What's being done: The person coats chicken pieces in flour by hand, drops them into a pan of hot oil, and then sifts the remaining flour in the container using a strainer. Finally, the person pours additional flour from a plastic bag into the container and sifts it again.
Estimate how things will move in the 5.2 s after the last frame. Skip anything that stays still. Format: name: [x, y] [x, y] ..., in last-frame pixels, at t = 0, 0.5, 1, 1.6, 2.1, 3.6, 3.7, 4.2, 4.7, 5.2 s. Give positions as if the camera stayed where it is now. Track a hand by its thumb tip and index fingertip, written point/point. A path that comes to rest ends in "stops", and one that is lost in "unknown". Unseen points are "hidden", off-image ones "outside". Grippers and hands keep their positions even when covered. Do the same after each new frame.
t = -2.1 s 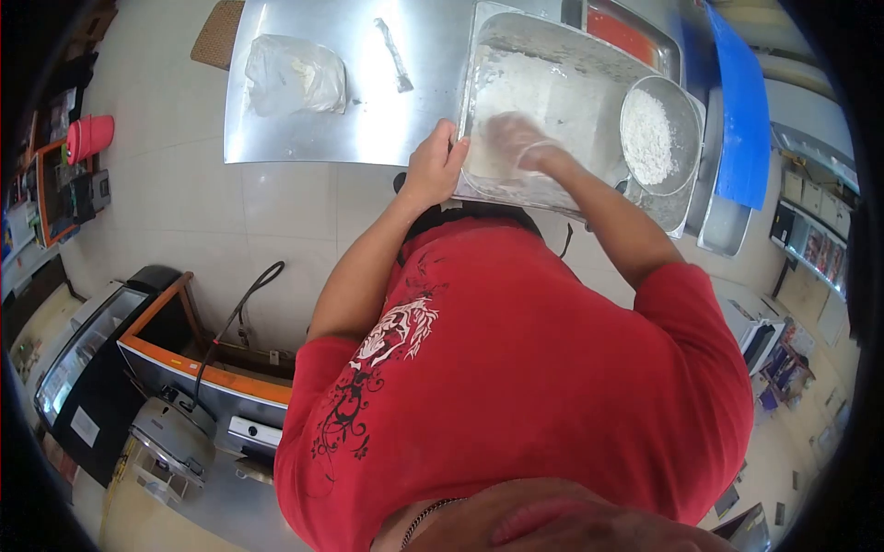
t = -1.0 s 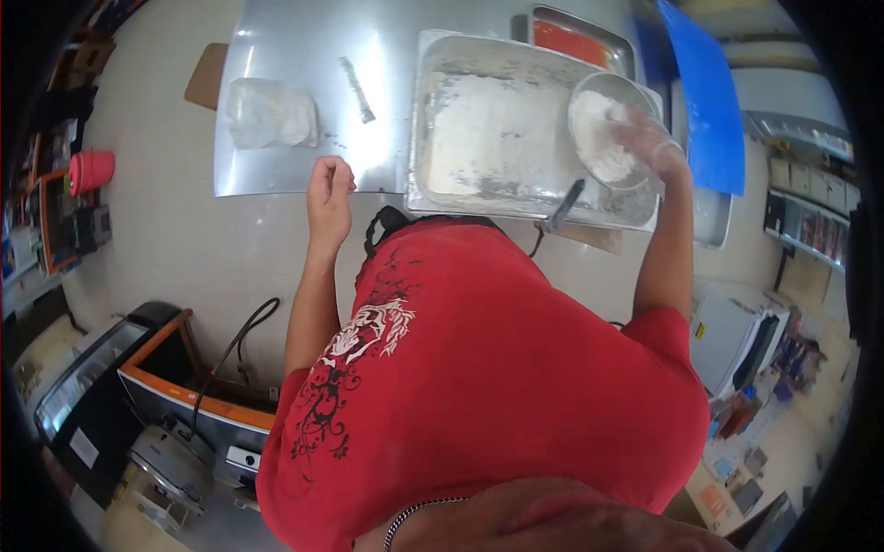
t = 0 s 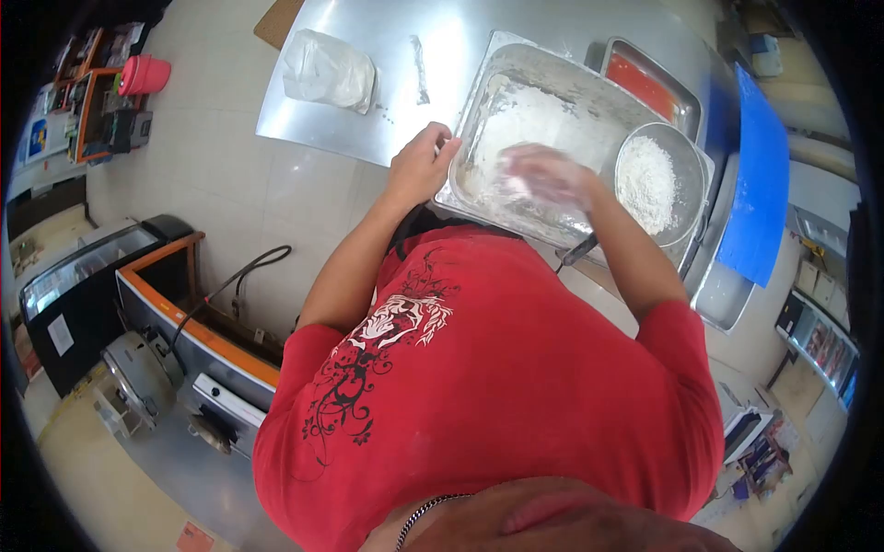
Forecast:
round metal strainer with black handle: [659, 184] [659, 184] [659, 184] [669, 192] [643, 177] [660, 205] [641, 185] [637, 186] [643, 199] [637, 204]
left hand: [453, 141]/[443, 141] [431, 164]/[430, 147] [484, 205]/[480, 195] [297, 136]/[304, 138] [296, 128]/[296, 89] [291, 125]/[277, 103] [293, 123]/[279, 101] unknown
right hand: [516, 174]/[506, 171] [636, 152]/[651, 152] [554, 121]/[561, 112] [636, 222]/[633, 217] [635, 233]/[637, 232] [636, 243]/[635, 249] [634, 241]/[633, 246] [624, 242]/[620, 247] [633, 257]/[633, 252] [636, 258]/[633, 256]

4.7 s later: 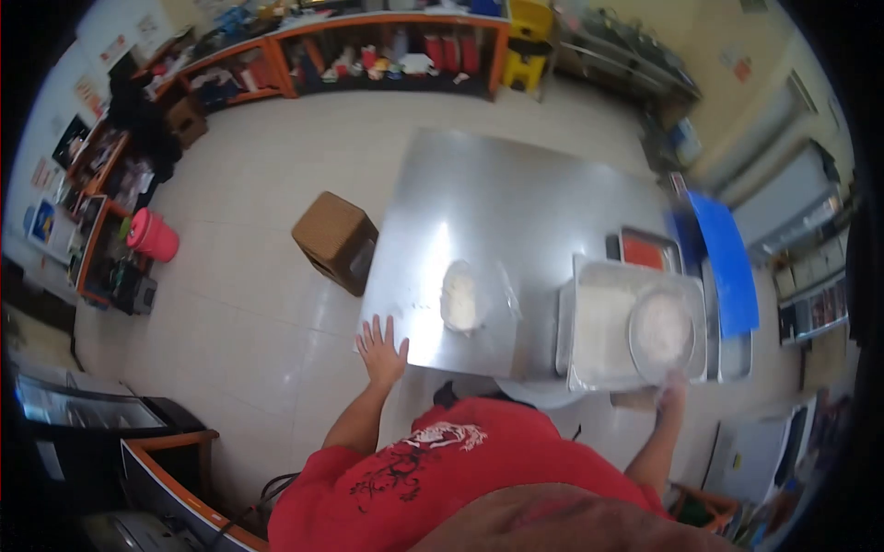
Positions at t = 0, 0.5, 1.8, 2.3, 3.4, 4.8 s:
round metal strainer with black handle: [662, 333] [661, 338] [678, 332] [680, 333] [666, 332] [661, 333]

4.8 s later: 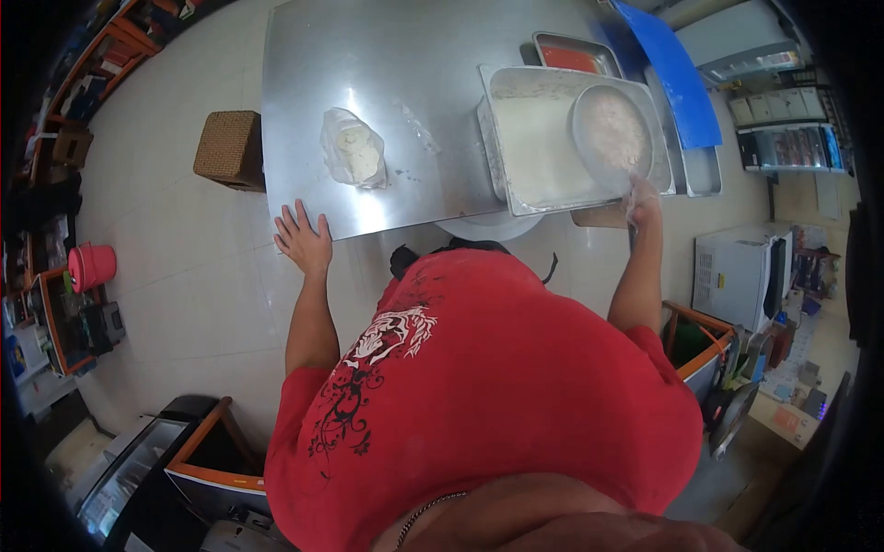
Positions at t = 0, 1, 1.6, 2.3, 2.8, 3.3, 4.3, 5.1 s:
round metal strainer with black handle: [612, 139] [620, 128] [623, 130] [630, 145] [646, 143] [646, 140] stops
clear plastic flour bag: [354, 149] [354, 149] [357, 150] [423, 141] [560, 140] [557, 127] [573, 139] [575, 140]
left hand: [322, 219]/[298, 203] [320, 225]/[292, 208] [377, 189]/[331, 173] [406, 97]/[404, 115] [596, 111]/[576, 105] [519, 110]/[514, 110] [593, 120]/[585, 115] [560, 118]/[550, 118]
right hand: [635, 174]/[636, 179] [583, 127]/[582, 128] [599, 140]/[599, 139] [650, 177]/[651, 184] [659, 179]/[657, 184] [660, 174]/[659, 180] [669, 179]/[668, 180] [668, 174]/[666, 176]

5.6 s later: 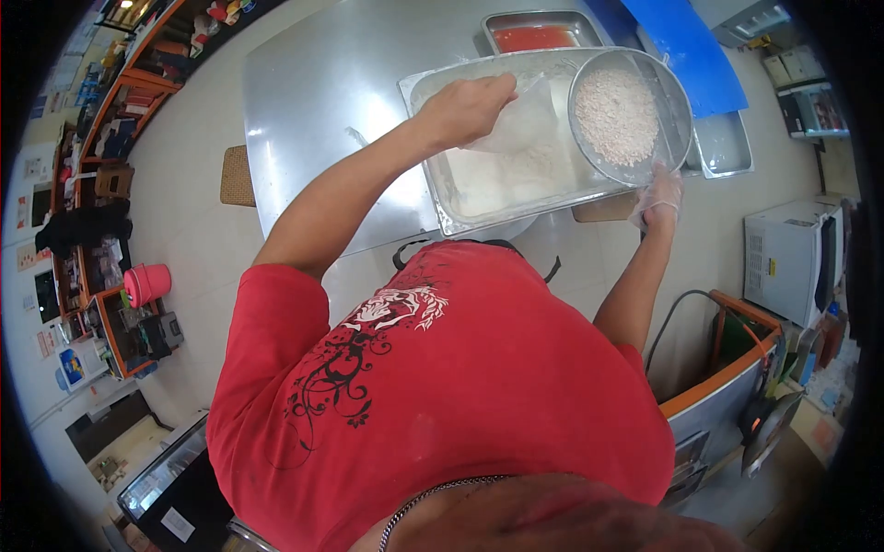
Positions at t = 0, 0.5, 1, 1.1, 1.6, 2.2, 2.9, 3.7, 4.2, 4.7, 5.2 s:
round metal strainer with black handle: [630, 117] [629, 116] [630, 120] [629, 126] [609, 144] [588, 132] [581, 144] [589, 142] [602, 149] [597, 136] [597, 120]
clear plastic flour bag: [517, 121] [502, 144] [465, 129] [489, 121] [408, 114] [336, 175] [314, 208] stops
left hand: [505, 100]/[501, 94] [506, 67]/[493, 66] [464, 79]/[456, 82] [450, 79]/[440, 77] [368, 114]/[371, 119] [294, 224]/[295, 219] [332, 242]/[366, 225] [415, 263]/[410, 249] [440, 280]/[442, 265] [430, 281]/[435, 261] [458, 282]/[462, 275]
right hand: [656, 160]/[660, 161] [657, 158]/[657, 157] [656, 158]/[659, 162] [656, 158]/[658, 162] [635, 160]/[636, 166] [625, 161]/[625, 169] [608, 171]/[611, 181] [611, 170]/[613, 178] [620, 180]/[623, 186] [619, 165]/[619, 174] [619, 156]/[619, 166]

